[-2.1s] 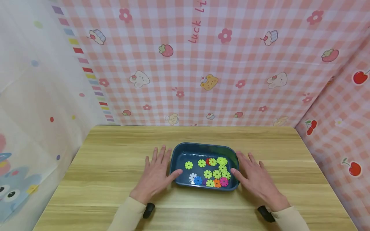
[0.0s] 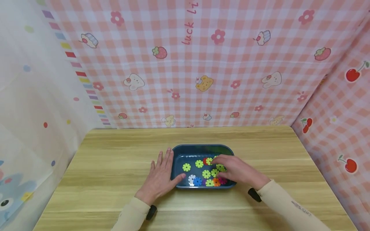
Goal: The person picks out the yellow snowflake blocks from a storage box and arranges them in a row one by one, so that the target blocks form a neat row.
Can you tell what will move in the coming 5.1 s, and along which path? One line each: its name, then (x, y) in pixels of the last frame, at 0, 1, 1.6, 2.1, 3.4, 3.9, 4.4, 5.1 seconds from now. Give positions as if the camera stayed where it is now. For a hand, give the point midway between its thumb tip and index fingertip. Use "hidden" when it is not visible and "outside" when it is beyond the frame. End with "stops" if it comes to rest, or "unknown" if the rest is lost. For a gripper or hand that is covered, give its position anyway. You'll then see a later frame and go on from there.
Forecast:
yellow snowflake block: (214, 173) (214, 172) (212, 173) (211, 171) (221, 167) (211, 183) (200, 194) (186, 208)
right hand: (211, 168) (211, 171) (208, 172) (207, 170) (219, 164) (207, 182) (197, 193) (183, 206)

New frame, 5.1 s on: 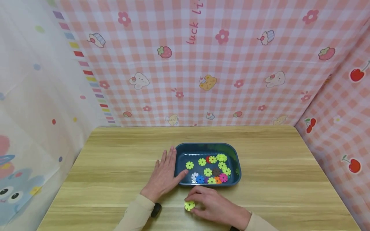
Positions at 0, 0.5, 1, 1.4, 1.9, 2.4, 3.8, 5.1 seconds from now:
right hand: (187, 203) (183, 206) (184, 206) (185, 207) (197, 186) (206, 166) (204, 170) (203, 164)

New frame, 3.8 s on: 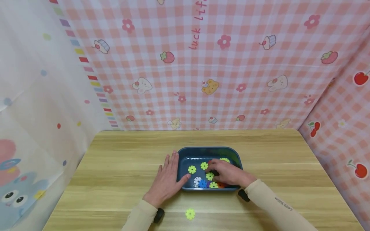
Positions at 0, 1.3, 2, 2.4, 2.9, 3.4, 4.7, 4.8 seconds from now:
yellow snowflake block: (210, 176) (209, 169) (212, 175) (210, 184) (205, 200) (202, 209) (200, 214) (201, 213)
right hand: (207, 174) (206, 167) (209, 174) (207, 182) (202, 197) (199, 206) (196, 211) (196, 211)

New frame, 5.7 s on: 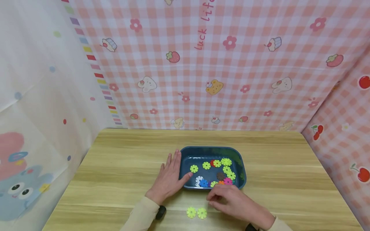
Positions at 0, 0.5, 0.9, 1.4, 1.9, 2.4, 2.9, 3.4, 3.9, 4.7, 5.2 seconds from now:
yellow snowflake block: (214, 184) (214, 184) (214, 184) (212, 183) (210, 177) (211, 173) (216, 175) (216, 188) (214, 203) (213, 212) (213, 213)
right hand: (206, 198) (213, 176) (209, 177) (208, 178) (207, 175) (208, 171) (212, 174) (212, 186) (210, 200) (207, 209) (208, 210)

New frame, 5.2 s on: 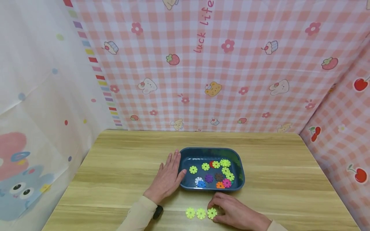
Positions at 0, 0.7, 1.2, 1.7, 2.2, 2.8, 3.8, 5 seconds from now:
right hand: (207, 210) (207, 211) (212, 193) (214, 167) (211, 161) (209, 164) (209, 166) (207, 162)

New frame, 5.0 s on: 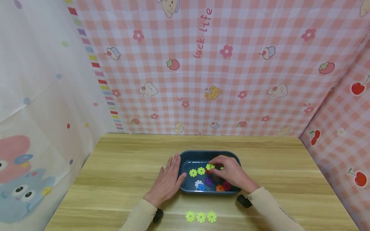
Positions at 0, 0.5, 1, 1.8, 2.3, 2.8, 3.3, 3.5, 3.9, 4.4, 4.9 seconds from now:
yellow snowflake block: (210, 167) (214, 168) (216, 176) (220, 192) (221, 206) (222, 212) (223, 216) (223, 216) (223, 217) stops
right hand: (207, 165) (210, 166) (213, 175) (216, 190) (217, 203) (218, 208) (217, 212) (217, 211) (217, 213) (219, 213) (224, 186)

